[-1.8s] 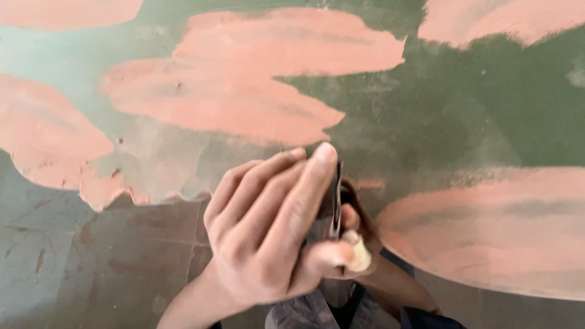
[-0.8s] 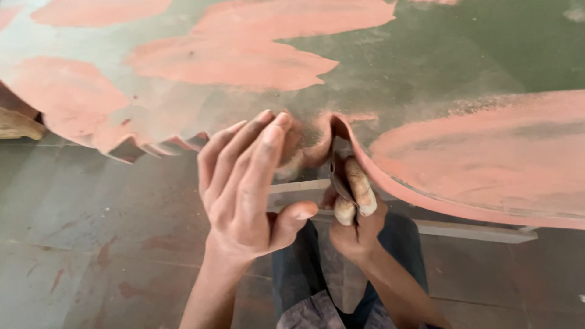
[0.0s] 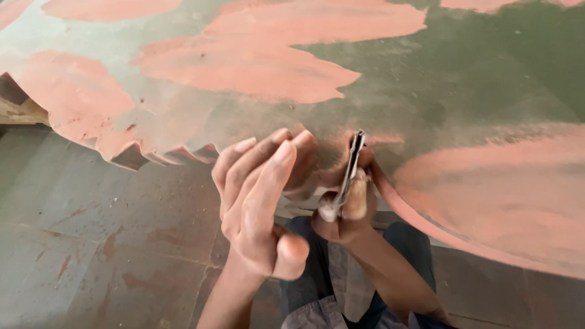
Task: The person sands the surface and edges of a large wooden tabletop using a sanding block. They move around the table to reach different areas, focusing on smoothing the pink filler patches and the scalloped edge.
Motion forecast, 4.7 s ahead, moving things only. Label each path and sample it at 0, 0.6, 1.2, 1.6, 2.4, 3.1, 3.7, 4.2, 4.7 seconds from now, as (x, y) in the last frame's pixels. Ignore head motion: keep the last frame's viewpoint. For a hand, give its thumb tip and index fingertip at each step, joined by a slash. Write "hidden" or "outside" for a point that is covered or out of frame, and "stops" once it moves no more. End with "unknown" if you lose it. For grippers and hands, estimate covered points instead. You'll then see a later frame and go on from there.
folded dark grey sandpaper: (351, 169) (356, 177) (363, 163) (363, 152) (367, 170) (378, 228) (308, 175) (330, 174) (309, 232)
left hand: (290, 231)/(284, 138) (299, 283)/(281, 155) (287, 286)/(287, 149) (287, 296)/(281, 148) (271, 279)/(274, 151) (231, 160)/(235, 116) (176, 209)/(213, 124) (95, 193)/(146, 87) (203, 161)/(196, 126)
right hand: (332, 202)/(352, 174) (333, 202)/(358, 171) (337, 203)/(365, 173) (333, 199)/(360, 174) (332, 192)/(356, 159) (349, 254)/(377, 246) (301, 211)/(311, 189) (300, 197)/(308, 187) (303, 234)/(303, 239)

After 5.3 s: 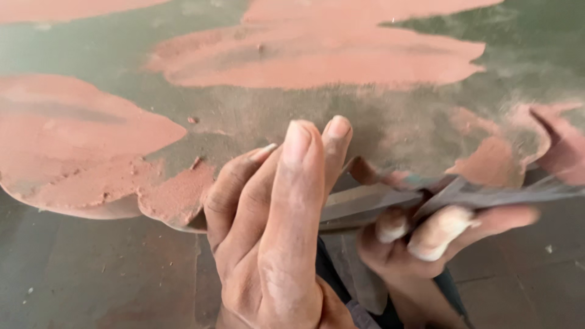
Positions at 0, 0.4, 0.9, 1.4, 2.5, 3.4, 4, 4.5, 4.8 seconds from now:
folded dark grey sandpaper: (484, 195) (390, 207) (459, 241) (461, 239) (284, 195) (271, 208) (251, 208) (216, 126) (225, 210)
left hand: (330, 242)/(291, 148) outside/(335, 118) (472, 235)/(418, 119) (418, 203)/(392, 136) (40, 179)/(91, 107) (58, 206)/(85, 109) (59, 217)/(92, 103) (47, 283)/(117, 117) outside/(117, 126)
right hand: (413, 206)/(478, 215) (374, 239)/(384, 220) (449, 268)/(457, 254) (454, 236)/(463, 218) (289, 252)/(298, 215) (277, 246)/(276, 202) (256, 245)/(246, 213) (231, 247)/(261, 153) (252, 263)/(245, 227)

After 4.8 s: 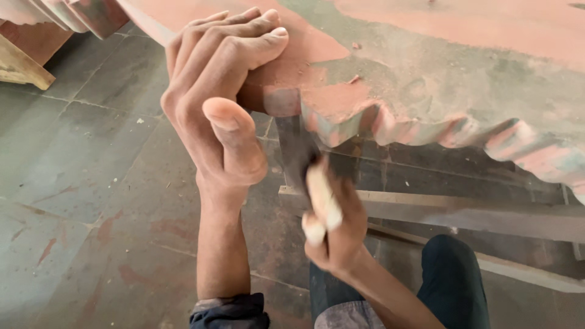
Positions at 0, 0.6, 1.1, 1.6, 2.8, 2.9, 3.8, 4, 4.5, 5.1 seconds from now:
folded dark grey sandpaper: (306, 160) (337, 139) (421, 210) (426, 227) (447, 233) (454, 232) (419, 227) (308, 215) (319, 100) (454, 244)
left hand: (216, 112)/(280, 40) (204, 106)/(278, 44) (283, 117)/(276, 29) (327, 149)/(303, 85) (364, 154)/(321, 101) (365, 157)/(311, 107) (406, 247)/(398, 222) (307, 215)/(292, 204) (321, 143)/(303, 123) (441, 257)/(434, 231)
right hand: (313, 216)/(318, 182) (313, 186)/(328, 150) (415, 241)/(423, 219) (421, 259)/(429, 237) (445, 261)/(452, 244) (450, 262)/(456, 244) (436, 244)/(415, 219) (414, 253)/(405, 211) (419, 251)/(409, 227) (468, 294)/(442, 238)

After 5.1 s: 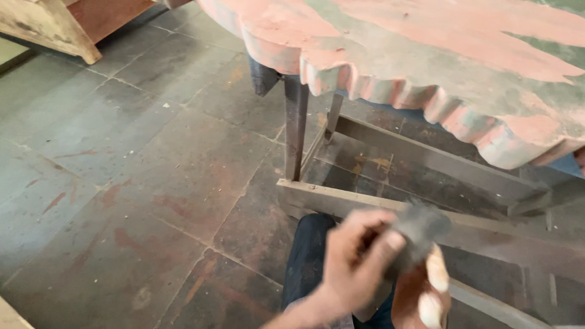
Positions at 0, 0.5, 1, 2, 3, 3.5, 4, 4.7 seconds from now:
folded dark grey sandpaper: (417, 234) (473, 265) (355, 104) (522, 191) (428, 212) (515, 201) (522, 170) (509, 172)
left hand: (401, 234)/(398, 212) (394, 175)/(386, 114) outside/(324, 2) (336, 8)/(327, 54) (329, 19)/(316, 67) (324, 20)/(324, 56) (450, 72)/(404, 56) (522, 153)/(465, 91)
right hand: (424, 283)/(413, 237) (461, 283)/(511, 253) (350, 148)/(360, 120) (468, 213)/(544, 209) (426, 226)/(445, 206) (483, 223)/(537, 213) (473, 191)/(541, 175) (469, 201)/(524, 178)

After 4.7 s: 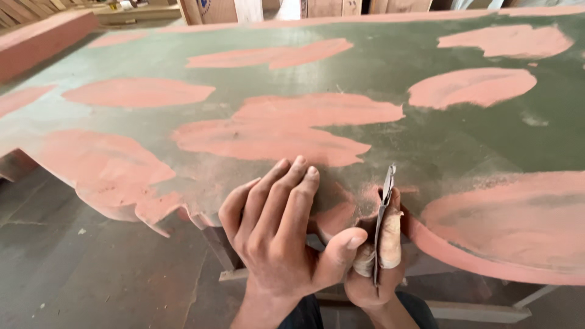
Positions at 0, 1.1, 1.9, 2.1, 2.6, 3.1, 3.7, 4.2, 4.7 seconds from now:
folded dark grey sandpaper: (383, 215) (363, 187) (353, 241) (374, 261) (397, 222) (407, 225) (411, 240) (411, 234) (410, 229)
left hand: (354, 226)/(308, 176) (308, 198)/(313, 169) (309, 206)/(307, 184) (371, 295)/(355, 261) (404, 260)/(397, 218) (429, 244)/(393, 189) (406, 252)/(398, 208) (421, 253)/(401, 199) (414, 259)/(390, 203)
right hand: (366, 253)/(396, 216) (352, 206)/(377, 166) (350, 250)/(356, 215) (375, 287)/(376, 245) (409, 296)/(454, 256) outside/(513, 301) outside/(506, 325) outside/(558, 317) outside/(557, 249)

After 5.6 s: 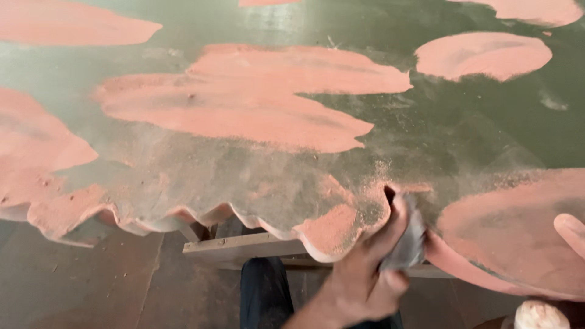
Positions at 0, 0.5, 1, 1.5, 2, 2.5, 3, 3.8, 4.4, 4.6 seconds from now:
folded dark grey sandpaper: (406, 238) (431, 226) (434, 238) (436, 258) (434, 234) (443, 243) (443, 231) (492, 292) (396, 219) (417, 241)
left hand: (395, 277)/(394, 211) (420, 279)/(422, 212) (442, 286)/(429, 218) (443, 299)/(428, 227) (439, 272)/(424, 201) (467, 306)/(454, 226) (462, 315)/(442, 231) outside/(480, 284) (414, 254)/(387, 192) (445, 284)/(439, 238)
right hand: (547, 266)/(545, 204) (528, 263)/(531, 205) (505, 266)/(515, 208) (504, 263)/(522, 208) (478, 264)/(499, 213) (419, 243)/(436, 198) (418, 238)/(439, 195) (474, 262)/(514, 215) (495, 242)/(551, 206) (499, 238)/(561, 204)

